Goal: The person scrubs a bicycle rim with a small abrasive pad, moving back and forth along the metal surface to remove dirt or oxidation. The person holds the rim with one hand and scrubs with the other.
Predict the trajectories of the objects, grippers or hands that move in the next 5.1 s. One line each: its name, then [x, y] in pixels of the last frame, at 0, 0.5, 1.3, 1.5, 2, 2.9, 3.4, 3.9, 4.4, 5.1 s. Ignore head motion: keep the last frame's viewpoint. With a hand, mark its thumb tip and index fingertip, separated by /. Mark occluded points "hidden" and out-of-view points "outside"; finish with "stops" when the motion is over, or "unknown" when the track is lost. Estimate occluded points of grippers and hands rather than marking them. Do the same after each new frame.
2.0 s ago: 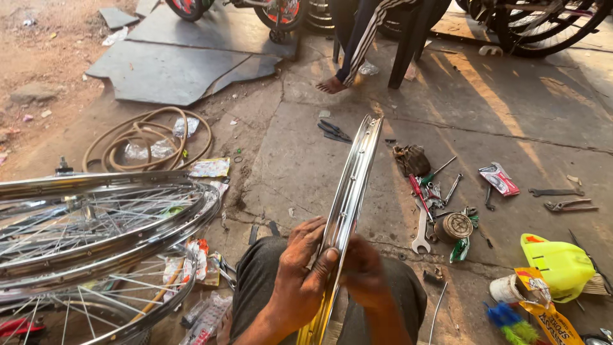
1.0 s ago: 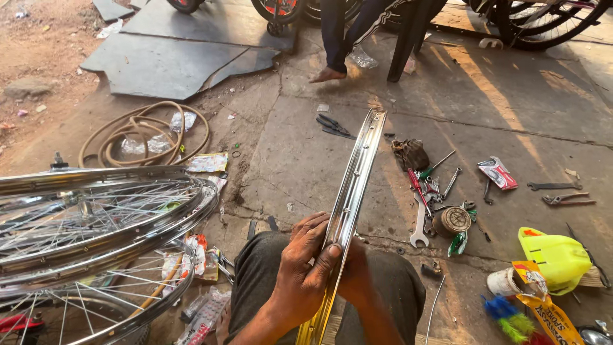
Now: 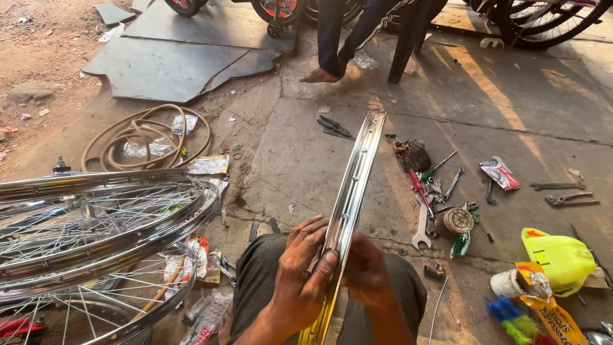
chrome bicycle wheel rim: [345, 218] [344, 219] [338, 220] [337, 222] [336, 222] [334, 221] [327, 224] [338, 224] [347, 223] [341, 225]
left hand: [331, 253]/[334, 226] [331, 253]/[332, 226] [328, 250]/[329, 226] [326, 251]/[328, 227] [326, 249]/[328, 225] [321, 260]/[322, 224] [317, 247]/[316, 223] [322, 256]/[327, 223] [332, 258]/[337, 224] [331, 253]/[333, 230]
right hand: [339, 277]/[338, 251] [326, 269]/[327, 255] [332, 269]/[333, 255] [323, 249]/[329, 240] [323, 268]/[325, 255] [318, 253]/[324, 241] [309, 253]/[311, 249] [345, 257]/[332, 237] [345, 250]/[348, 230] [332, 247]/[337, 234]

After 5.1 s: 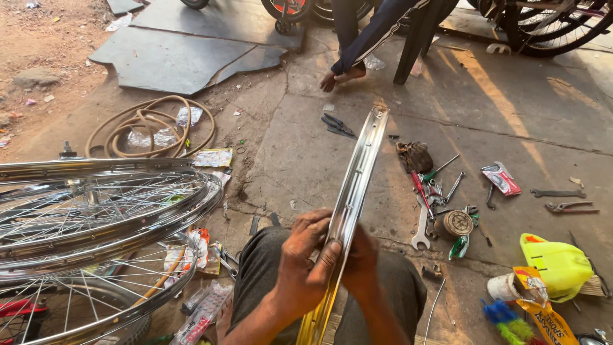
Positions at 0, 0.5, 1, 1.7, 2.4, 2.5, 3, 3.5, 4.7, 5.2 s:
left hand: [335, 243]/[337, 221] [341, 240]/[344, 212] [346, 241]/[349, 215] [344, 208]/[341, 192] [337, 224]/[340, 209] [340, 224]/[342, 212] [337, 244]/[340, 227] [336, 250]/[340, 228] [338, 241]/[344, 224] [337, 242]/[343, 227]
right hand: [335, 239]/[341, 225] [340, 245]/[338, 235] [366, 236]/[348, 231] [328, 261]/[341, 243] [328, 270]/[333, 256] [329, 269]/[330, 259] [350, 254]/[349, 241] [341, 260]/[348, 243] [343, 271]/[345, 261] [344, 271]/[347, 258]

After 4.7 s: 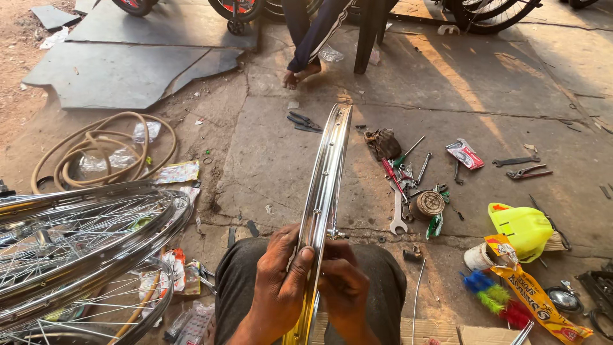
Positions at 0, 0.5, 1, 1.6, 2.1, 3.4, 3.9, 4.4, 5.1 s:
chrome bicycle wheel rim: [315, 217] [313, 219] [314, 218] [319, 218] [320, 217] [317, 221] [318, 224] [325, 226] [320, 225]
left hand: [308, 250]/[313, 231] [308, 250]/[312, 234] [307, 252]/[311, 232] [312, 258]/[315, 236] [311, 258]/[313, 234] [306, 255]/[309, 235] [308, 262]/[312, 240] [307, 283]/[309, 241] [309, 261]/[308, 234]
right hand: [318, 278]/[320, 268] [320, 278]/[321, 263] [322, 285]/[324, 269] [313, 278]/[316, 260] [317, 280]/[317, 269] [307, 257]/[311, 244] [312, 287]/[312, 274] [329, 286]/[318, 263] [315, 257]/[321, 244]

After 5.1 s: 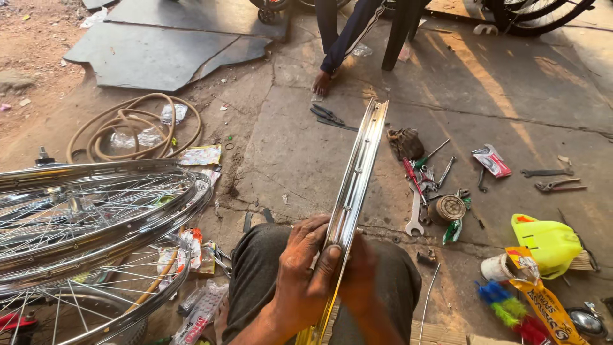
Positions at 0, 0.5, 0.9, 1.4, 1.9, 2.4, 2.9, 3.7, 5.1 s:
left hand: [334, 247]/[335, 222] [331, 247]/[342, 230] [336, 247]/[339, 225] [335, 249]/[339, 224] [331, 245]/[336, 226] [333, 249]/[335, 224] [332, 247]/[337, 224] [335, 249]/[338, 224] [328, 265]/[331, 230]
right hand: [336, 247]/[343, 235] [337, 257]/[342, 250] [334, 249]/[343, 231] [330, 239]/[342, 225] [336, 266]/[342, 244] [348, 264]/[334, 244] [329, 266]/[339, 259] [342, 266]/[332, 249] [331, 265]/[328, 253]

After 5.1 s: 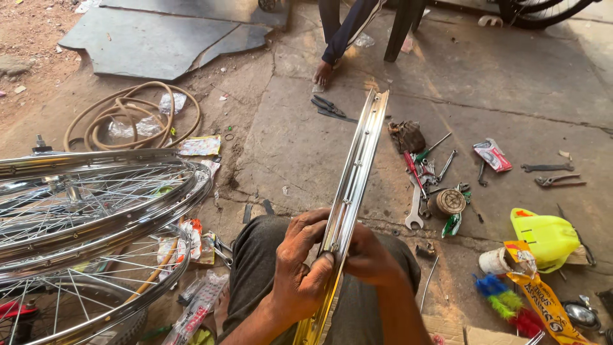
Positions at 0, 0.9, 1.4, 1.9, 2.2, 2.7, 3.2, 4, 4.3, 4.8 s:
chrome bicycle wheel rim: [344, 211] [344, 207] [343, 208] [344, 210] [342, 208] [350, 203] [358, 208] [353, 207] [352, 197] [351, 199]
left hand: [328, 258]/[333, 223] [330, 246]/[334, 216] [330, 249]/[333, 217] [329, 254]/[334, 219] [331, 239]/[340, 219] [347, 215]/[347, 200] [344, 243]/[347, 241] [339, 228]/[358, 229] [332, 220]/[352, 223] [338, 222]/[357, 230]
right hand: [331, 258]/[328, 246] [354, 260]/[346, 226] [318, 253]/[318, 247] [351, 252]/[348, 239] [346, 257]/[343, 245] [340, 231]/[334, 241] [355, 244]/[353, 236] [355, 253]/[355, 234] [351, 252]/[356, 226] [349, 240]/[343, 227]

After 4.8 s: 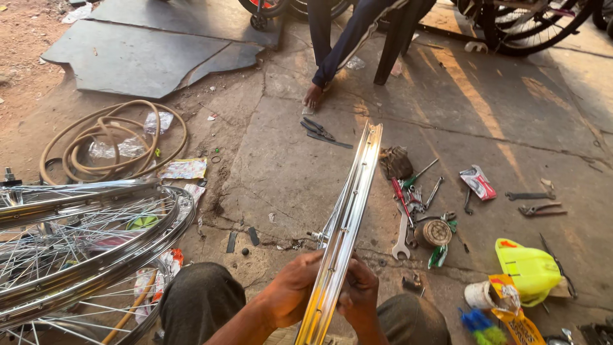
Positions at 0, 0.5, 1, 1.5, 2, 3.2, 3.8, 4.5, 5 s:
left hand: [330, 258]/[349, 265] [324, 247]/[349, 268] [315, 247]/[344, 258] [331, 252]/[335, 230] [327, 255]/[330, 228] stops
right hand: [340, 272]/[335, 258] [334, 276]/[333, 264] [339, 266]/[337, 254] [343, 266]/[336, 253] [321, 275]/[321, 251] [324, 275]/[321, 252] [315, 276]/[312, 258] [314, 254]/[322, 240] [329, 271]/[336, 265]

